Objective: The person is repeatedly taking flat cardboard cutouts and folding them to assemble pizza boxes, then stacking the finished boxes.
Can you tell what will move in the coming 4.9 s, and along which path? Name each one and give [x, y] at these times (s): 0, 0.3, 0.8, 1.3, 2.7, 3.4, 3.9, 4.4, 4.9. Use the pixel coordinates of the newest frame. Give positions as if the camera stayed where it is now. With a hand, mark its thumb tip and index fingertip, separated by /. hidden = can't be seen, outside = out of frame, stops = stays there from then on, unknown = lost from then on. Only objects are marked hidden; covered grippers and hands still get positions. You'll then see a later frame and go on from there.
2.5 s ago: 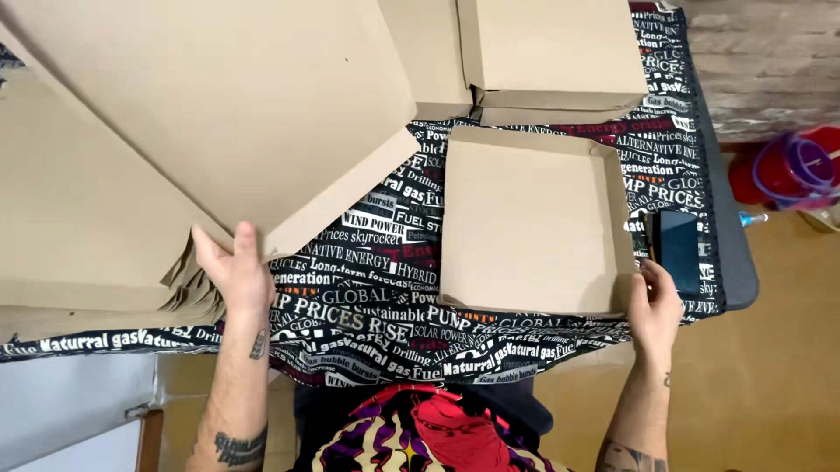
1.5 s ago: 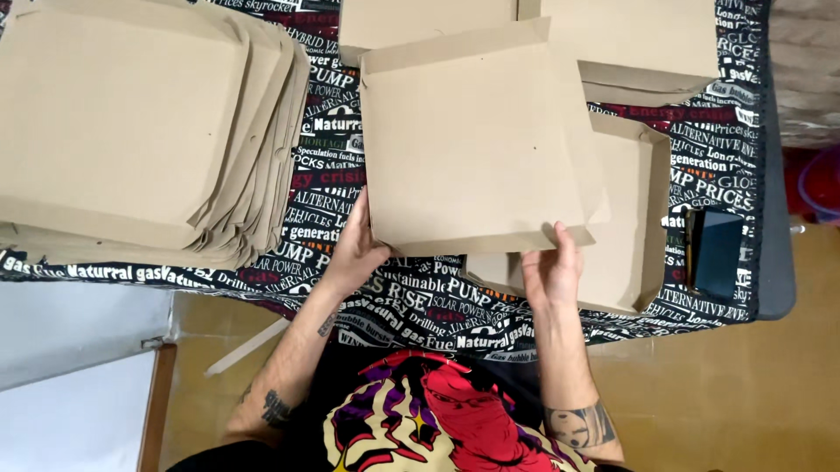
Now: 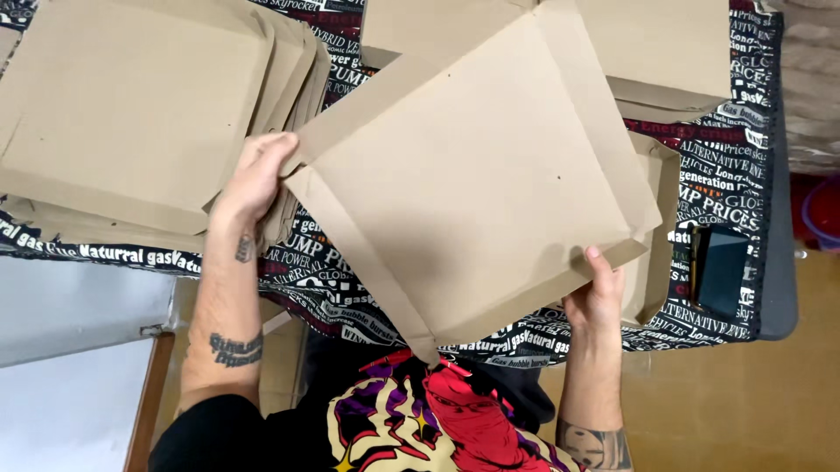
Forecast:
brown cardboard pizza box base: [472, 184] [449, 195] [82, 121] [100, 112] [117, 119] [202, 100] stops
brown cardboard pizza box lid with finger hole: [654, 229] [654, 229] [654, 229] [654, 229] [654, 229] [558, 203] [510, 178] [492, 188] [460, 198]
left hand: [301, 142]/[314, 141] [312, 179]/[314, 175] [42, 196]/outside [107, 187]/[45, 186] [134, 208]/[64, 183] [276, 191]/[246, 154] [387, 281]/[389, 272] [391, 277]/[394, 276] [346, 287]/[337, 291]
right hand: [594, 241]/[601, 226] [624, 226]/[604, 204] [581, 278]/[581, 259] [553, 290]/[556, 269] [539, 299]/[542, 279] [506, 303]/[488, 285] [449, 287]/[448, 277] [569, 289]/[571, 273] [564, 297]/[567, 266]

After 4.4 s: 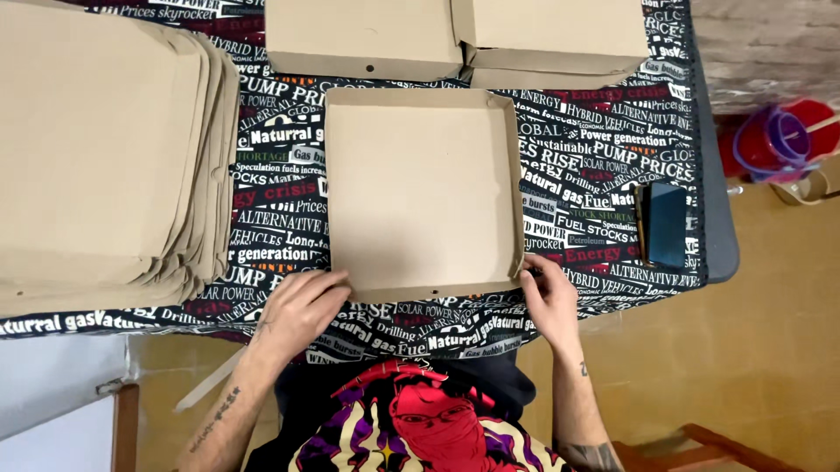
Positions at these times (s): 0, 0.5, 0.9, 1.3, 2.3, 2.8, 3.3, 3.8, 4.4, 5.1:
brown cardboard pizza box lid with finger hole: [423, 193] [402, 207] [404, 213] [405, 225] [49, 151] [48, 168] [74, 166] stops
brown cardboard pizza box base with loose side flap: [554, 24] [554, 24] [554, 24] [554, 24] [554, 24] [554, 24] [554, 24] [554, 24] [590, 5] [578, 8]
brown cardboard pizza box lid with finger hole: [551, 80] [551, 80] [551, 80] [551, 80] [551, 80] [551, 80] [551, 80] [551, 80] [568, 70] [569, 67]
left hand: [344, 296]/[347, 294] [299, 315]/[289, 321] [300, 301]/[282, 268] [310, 276]/[299, 276] [17, 268]/outside [106, 249]/[14, 270] [322, 93]/[309, 49] [491, 67]/[505, 10] [526, 12]/outside [492, 64]/[528, 23]
right hand: [526, 273]/[526, 256] [522, 282]/[521, 249] [494, 127]/[485, 122] [495, 135]/[492, 133] [516, 210]/[509, 196] [506, 219]/[502, 207] [510, 218]/[508, 206] stops

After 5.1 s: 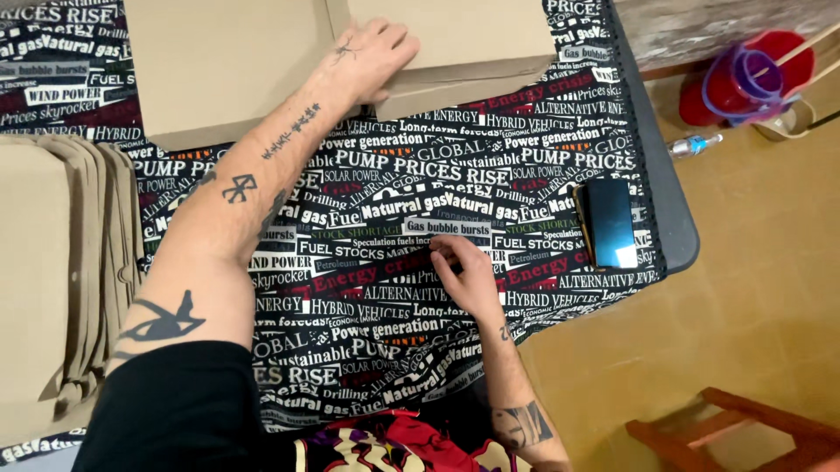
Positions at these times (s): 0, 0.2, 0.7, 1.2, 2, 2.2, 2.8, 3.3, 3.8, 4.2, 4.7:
brown cardboard pizza box base with loose side flap: [449, 29] [447, 32] [452, 30] [438, 67] [380, 236] [370, 257] [45, 236] [301, 258] [296, 256] [273, 339] [272, 342]
brown cardboard pizza box lid with finger hole: [459, 89] [457, 92] [465, 69] [461, 152] [383, 352] [371, 369] [374, 339] stops
left hand: [384, 99]/[408, 51] [355, 96]/[407, 48] [358, 55]/[393, 36] [355, 131]/[366, 124] [317, 325]/[314, 308] [286, 323]/[279, 310] [57, 378]/[48, 342] [216, 383]/[206, 305] [187, 384]/[216, 310] [114, 313]/[87, 278] [103, 358]/[91, 315]
right hand: [434, 258]/[430, 243] [432, 256]/[428, 242] [433, 254]/[430, 240] [441, 252]/[439, 232] [476, 279]/[499, 240] [487, 276]/[501, 244] [512, 257]/[521, 228] [447, 277]/[446, 276] [457, 294]/[456, 296] [445, 313]/[445, 314] [461, 306]/[460, 291]

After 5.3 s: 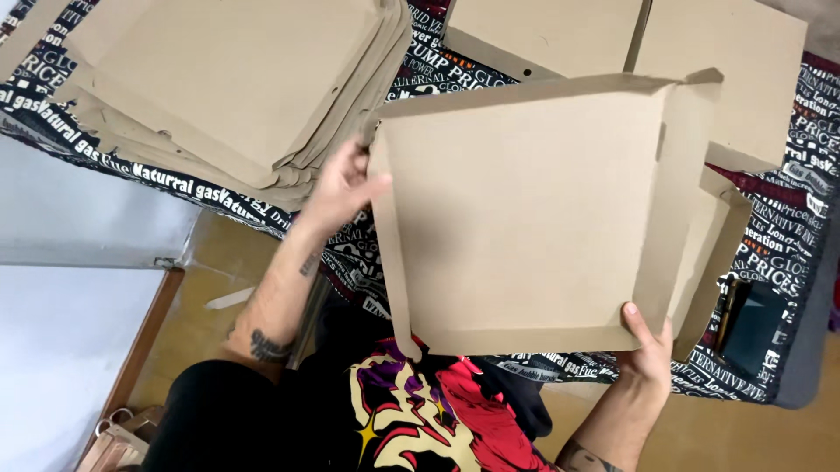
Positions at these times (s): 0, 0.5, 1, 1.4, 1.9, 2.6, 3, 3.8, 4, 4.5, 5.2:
brown cardboard pizza box base with loose side flap: [528, 220] [280, 84] [263, 66] [380, 74] stops
brown cardboard pizza box lid with finger hole: [709, 256] [709, 256] [650, 229] [591, 194] [574, 193] [573, 203] [544, 226] [537, 223] [537, 229] [536, 242] [522, 273]
left hand: [386, 178]/[385, 143] [162, 75]/[128, 69] [200, 104]/[155, 92] [442, 279]/[441, 258] [447, 276]/[455, 257] [447, 274]/[446, 271] [403, 282]/[406, 273] [401, 274]/[403, 265] [398, 282]/[404, 273] [390, 290]/[409, 266] [485, 147]/[482, 135]
right hand: [632, 303]/[638, 289] [594, 297]/[614, 268] [555, 301]/[551, 288] [528, 309]/[526, 293] [625, 318]/[623, 305] [617, 326]/[619, 307] [652, 277]/[653, 269] [642, 200]/[636, 201] [638, 197]/[637, 201] [667, 217]/[672, 202] [628, 219]/[637, 205]

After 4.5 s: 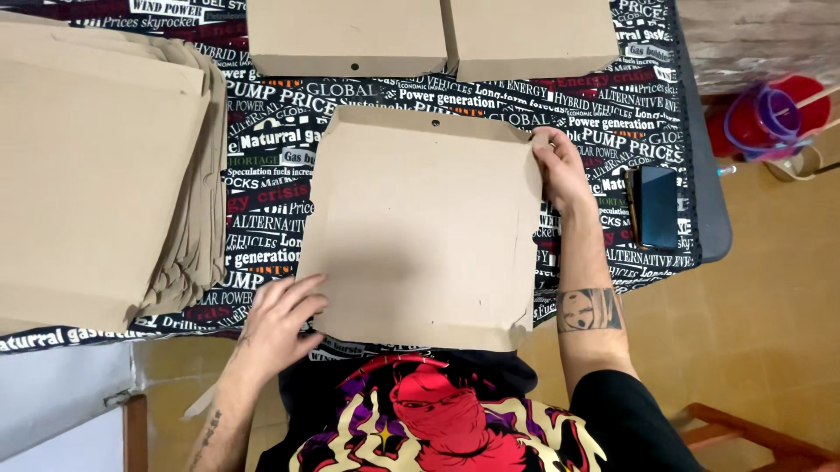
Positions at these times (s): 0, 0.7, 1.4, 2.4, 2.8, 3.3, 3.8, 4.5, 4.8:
brown cardboard pizza box lid with finger hole: [425, 229] [434, 258] [432, 256] [24, 193] [72, 176] stops
brown cardboard pizza box lid with finger hole: [345, 30] [345, 30] [345, 30] [345, 30] [345, 30] [345, 30] outside [375, 41] [400, 158]
left hand: [319, 335]/[325, 304] [343, 158]/[337, 146] [338, 172]/[342, 168] [3, 249]/outside [231, 253]/[167, 211] [291, 165]/[270, 116] [319, 50]/[354, 22] [335, 148]/[353, 83] [362, 258]/[391, 213]
right hand: [538, 148]/[536, 132] [507, 164]/[509, 148] [521, 164]/[530, 151] [529, 156]/[523, 148] [529, 163]/[523, 158] [652, 201]/[692, 204] [642, 202]/[680, 199] [536, 221]/[538, 206] [496, 229]/[489, 204]

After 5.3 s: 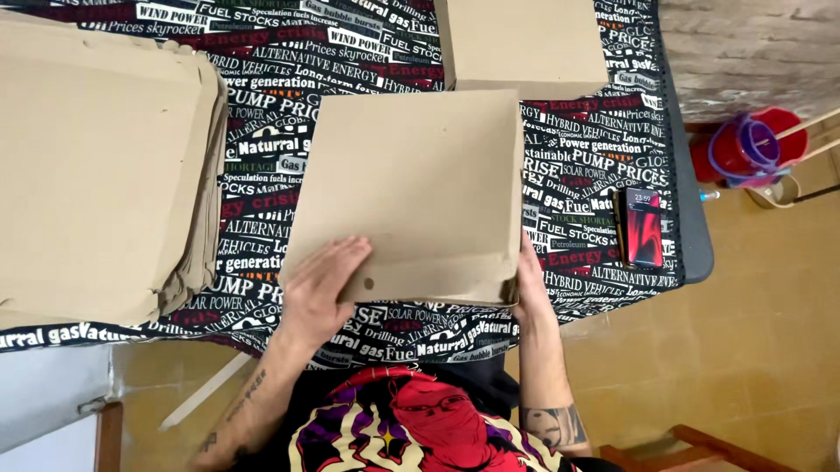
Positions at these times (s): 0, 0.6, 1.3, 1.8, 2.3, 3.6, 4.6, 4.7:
brown cardboard pizza box lid with finger hole: [407, 194] [132, 134] [343, 179] [366, 188] [362, 229] [91, 200] [65, 193] [65, 193]
brown cardboard pizza box base: [492, 300] [533, 193] [533, 193] [533, 193] [533, 193] [533, 193] [427, 211] [408, 205]
left hand: [343, 271]/[366, 247] [113, 255]/[59, 261] [258, 253]/[246, 239] [272, 259]/[257, 243] [208, 214]/[194, 181] [8, 258]/outside [300, 288]/[282, 266] [338, 300]/[329, 287]
right hand: [505, 246]/[510, 219] [596, 235]/[613, 218] [517, 241]/[506, 218] [507, 271]/[511, 221] [509, 258]/[512, 236] [464, 271]/[459, 245] [537, 245]/[540, 223] [526, 242]/[526, 221]

